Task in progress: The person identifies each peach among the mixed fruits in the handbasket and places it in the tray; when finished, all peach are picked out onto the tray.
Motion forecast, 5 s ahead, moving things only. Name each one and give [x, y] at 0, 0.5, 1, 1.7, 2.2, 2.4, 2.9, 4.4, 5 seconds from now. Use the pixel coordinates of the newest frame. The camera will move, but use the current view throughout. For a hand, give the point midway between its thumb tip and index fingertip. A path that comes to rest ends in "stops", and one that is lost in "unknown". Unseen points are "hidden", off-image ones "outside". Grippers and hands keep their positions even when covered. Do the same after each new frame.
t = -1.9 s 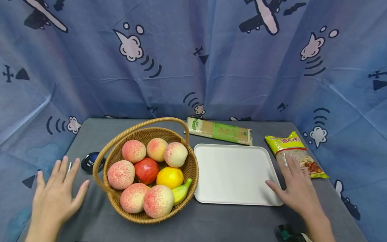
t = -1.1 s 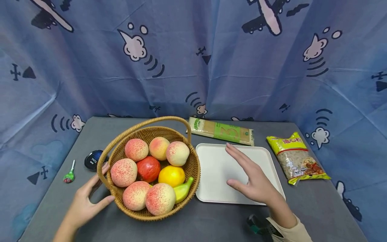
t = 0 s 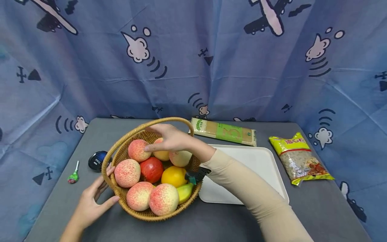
pink speckled peach: [138, 150] [139, 150] [138, 150] [136, 149] [144, 149] [153, 153] [198, 149] [214, 149] [214, 150]
right hand: [150, 138] [141, 142] [143, 145] [141, 147] [153, 145] [161, 149] [208, 147] [220, 147] [220, 150]

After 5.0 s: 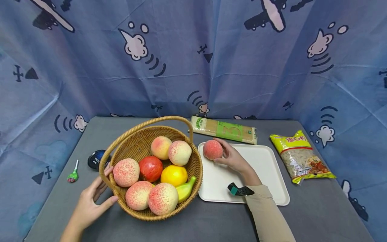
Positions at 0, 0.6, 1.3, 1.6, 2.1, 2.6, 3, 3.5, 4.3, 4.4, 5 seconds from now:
pink speckled peach: [126, 172] [126, 172] [126, 172] [126, 172] [126, 172] [126, 172] [126, 172] [125, 174] [127, 161] [133, 159] [208, 142]
right hand: [220, 149] [225, 145] [210, 152] [197, 153] [169, 153] [141, 156] [132, 164] [130, 171] [134, 159] [141, 156] [216, 139]

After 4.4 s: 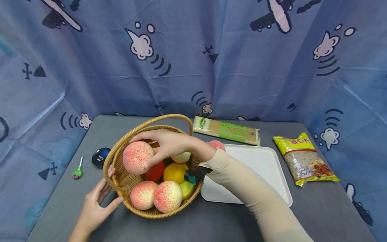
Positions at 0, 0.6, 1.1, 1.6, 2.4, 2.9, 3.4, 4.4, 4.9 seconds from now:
pink speckled peach: [138, 157] [213, 142] [242, 141] [245, 149] [241, 151] stops
right hand: [145, 155] [220, 140] [251, 140] [254, 147] [250, 149] [250, 149] [254, 146] [200, 153] [170, 170]

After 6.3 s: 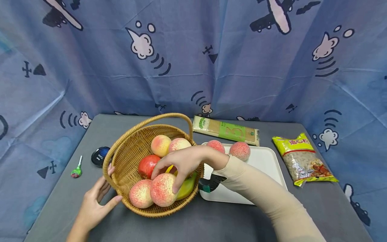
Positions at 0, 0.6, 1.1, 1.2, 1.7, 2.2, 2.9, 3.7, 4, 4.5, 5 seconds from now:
pink and cream speckled peach: [164, 190] [194, 165] [246, 154] [256, 152] [268, 152] stops
right hand: [170, 186] [204, 162] [257, 153] [266, 152] [279, 151] [277, 150] [277, 152] [277, 146] [255, 148] [205, 150] [163, 143]

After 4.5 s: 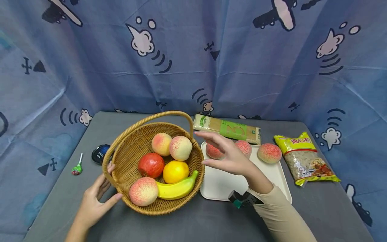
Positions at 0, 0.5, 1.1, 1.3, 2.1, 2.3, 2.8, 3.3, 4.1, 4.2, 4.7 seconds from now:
yellow peach with pink blush: [161, 144] [161, 144] [161, 144] [161, 145] [161, 145] [161, 145] [151, 139] [149, 140] [164, 147] [171, 148] [211, 150]
right hand: [205, 149] [163, 141] [159, 135] [162, 138] [166, 143] [166, 143] [158, 137] [156, 137] [173, 145] [180, 147] [224, 150]

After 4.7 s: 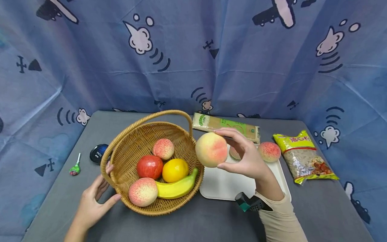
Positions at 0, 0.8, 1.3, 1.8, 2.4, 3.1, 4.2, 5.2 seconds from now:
yellow peach with pink blush: [211, 150] [220, 177] [217, 180] [216, 185] stops
right hand: [223, 150] [230, 174] [227, 177] [228, 173] [208, 160] [162, 134] [167, 142] [168, 145]

